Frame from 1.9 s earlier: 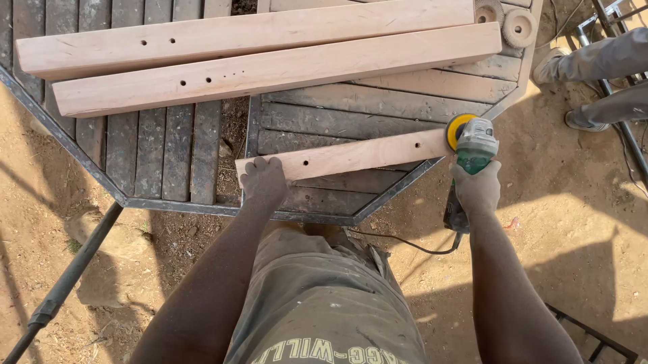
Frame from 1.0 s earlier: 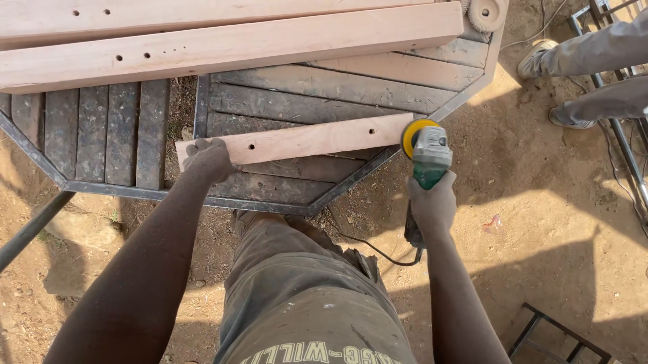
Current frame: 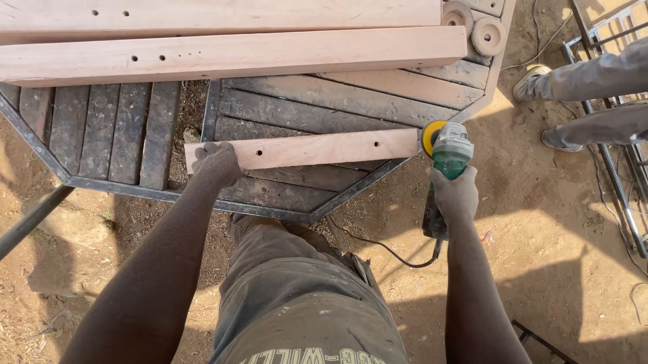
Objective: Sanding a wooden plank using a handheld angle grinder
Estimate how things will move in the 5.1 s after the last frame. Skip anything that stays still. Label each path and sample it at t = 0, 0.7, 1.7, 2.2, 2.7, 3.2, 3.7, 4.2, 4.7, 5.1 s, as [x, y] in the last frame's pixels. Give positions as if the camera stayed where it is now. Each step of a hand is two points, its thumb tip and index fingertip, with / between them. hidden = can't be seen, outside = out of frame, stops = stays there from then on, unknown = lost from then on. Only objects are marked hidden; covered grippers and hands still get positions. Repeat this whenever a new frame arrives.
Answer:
green angle grinder with yellow disc: [449, 166] [224, 176] [281, 185] [415, 181] [275, 170] [280, 181] [383, 224] [344, 202] [392, 208] [341, 195]
short wooden plank with holes: [302, 151] [277, 149] [278, 146] [283, 149] [282, 151] [282, 151] [288, 155] [299, 179] [324, 154] [323, 155]
left hand: [244, 171]/[223, 154] [151, 175]/[165, 174] [200, 157]/[195, 162] [201, 156]/[197, 160] [143, 181]/[170, 181] [136, 167]/[137, 177] [256, 167]/[239, 149] [254, 200]/[254, 163] [304, 177]/[291, 140] [205, 161]/[216, 168]
right hand: [430, 169]/[459, 172] [219, 192]/[239, 162] [268, 201]/[297, 179] [390, 184]/[424, 188] [258, 185]/[290, 169] [261, 200]/[297, 180] [357, 216]/[382, 230] [320, 212]/[339, 211] [379, 217]/[382, 217] [316, 204]/[338, 201]

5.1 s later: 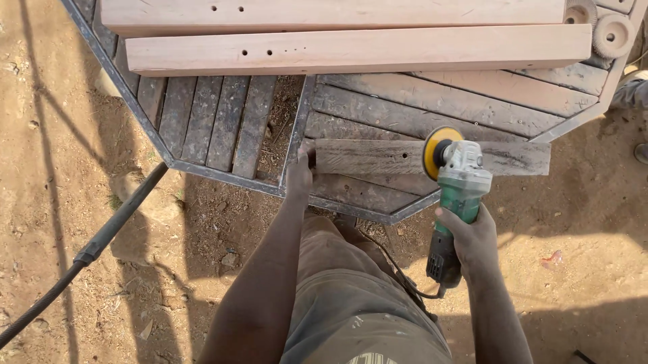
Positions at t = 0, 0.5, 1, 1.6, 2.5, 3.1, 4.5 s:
green angle grinder with yellow disc: [458, 202] [429, 192] [385, 188] [371, 173] [357, 162] [402, 179] [354, 182]
left hand: [303, 155]/[308, 162] [291, 146]/[313, 147] [291, 153]/[311, 154] [292, 143]/[317, 146] [287, 137]/[320, 142] stops
right hand: [430, 209]/[449, 208] [405, 197]/[432, 199] [368, 201]/[395, 193] [351, 183]/[382, 176] [343, 175]/[374, 162] [382, 188]/[413, 185] [338, 194]/[369, 183]

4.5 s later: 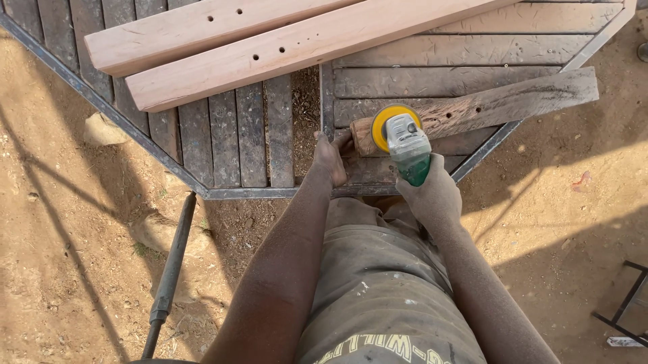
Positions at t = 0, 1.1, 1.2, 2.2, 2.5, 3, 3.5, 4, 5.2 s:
green angle grinder with yellow disc: [413, 163] [474, 174] [465, 174] [413, 184] [459, 179] [451, 165] [470, 159] [423, 150] [474, 160]
left hand: [317, 132]/[351, 133] [320, 130]/[351, 134] [322, 129]/[353, 133] [311, 124]/[349, 131] [317, 125]/[348, 131] [323, 133]/[359, 140] [324, 144]/[356, 140] [319, 144]/[357, 139] [361, 123]/[359, 133]
right hand: [401, 180]/[428, 160] [451, 187]/[480, 178] [442, 187]/[474, 179] [403, 203]/[428, 178] [438, 193]/[470, 180] [432, 180]/[466, 164] [449, 169]/[478, 161] [411, 167]/[437, 145] [463, 175]/[489, 156]

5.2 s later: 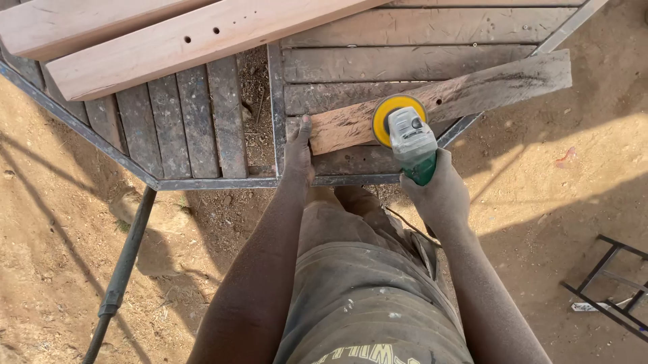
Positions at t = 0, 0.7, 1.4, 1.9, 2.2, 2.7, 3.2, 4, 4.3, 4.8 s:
green angle grinder with yellow disc: [417, 162] [451, 166] [498, 152] [490, 168] [501, 167] [489, 156] [460, 140] [499, 120] [401, 139] [524, 122]
left hand: [308, 116]/[311, 123] [312, 118]/[304, 130] [318, 114]/[312, 125] [308, 123]/[306, 129] [308, 120]/[305, 127] [316, 119]/[313, 129] [321, 116]/[315, 132] [293, 122]/[293, 125] [301, 138]/[309, 134] [303, 146]/[310, 136]
right hand: [404, 179]/[433, 158] [436, 183]/[465, 161] [478, 167]/[511, 151] [473, 183]/[502, 163] [479, 180]/[513, 166] [469, 174]/[499, 155] [444, 159]/[472, 134] [476, 136]/[510, 120] [399, 163]/[415, 120] [500, 133]/[537, 130]

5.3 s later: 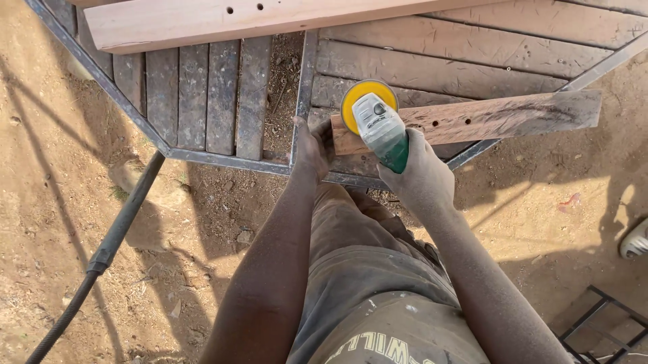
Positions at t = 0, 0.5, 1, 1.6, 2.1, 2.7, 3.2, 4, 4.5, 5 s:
green angle grinder with yellow disc: [390, 149] [418, 153] [458, 159] [395, 164] [569, 161] [567, 171] [571, 172] [553, 175] [557, 164] [591, 154]
left hand: [291, 118]/[338, 117] [292, 115]/[336, 118] [298, 111]/[334, 119] [297, 102]/[336, 117] [354, 113]/[349, 122] [340, 103]/[330, 123] [349, 105]/[336, 122] [343, 107]/[332, 121] [341, 106]/[333, 120] [341, 115]/[317, 124]
right hand: [381, 169]/[408, 136] [394, 164]/[431, 153] [429, 165]/[468, 162] [382, 179]/[415, 159] [543, 166]/[576, 173] [540, 182]/[576, 174] [545, 180]/[582, 174] [533, 187]/[562, 174] [534, 178]/[565, 167] [567, 168]/[599, 160]

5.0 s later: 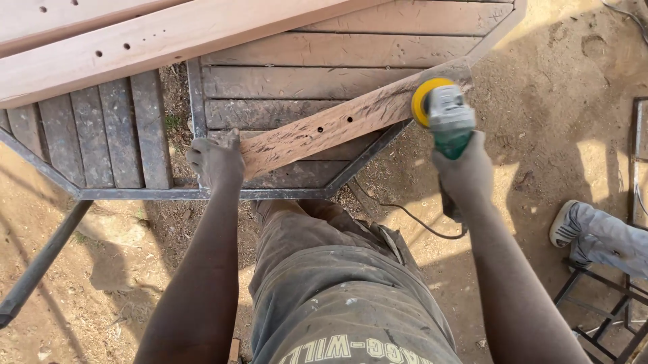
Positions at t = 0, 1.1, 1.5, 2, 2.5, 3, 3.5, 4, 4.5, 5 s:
green angle grinder with yellow disc: [452, 139] [413, 148] [415, 146] [387, 151] [469, 147] [424, 165] [397, 173] [456, 173] [454, 180] [395, 174]
short wooden plank with holes: [352, 119] [307, 130] stops
left hand: [232, 134]/[211, 145] [281, 141]/[255, 121] [292, 139]/[251, 118] [282, 143]/[248, 119] [275, 141]/[252, 121] [283, 147]/[247, 121] [287, 143]/[244, 118] [283, 144]/[246, 117] stops
right hand: [433, 155]/[461, 143] [396, 164]/[426, 150] [396, 161]/[427, 147] [374, 169]/[402, 149] [452, 159]/[483, 150] [410, 179]/[437, 162] [382, 190]/[412, 167] [436, 181]/[469, 174] [432, 187]/[466, 180] [382, 192]/[412, 167]

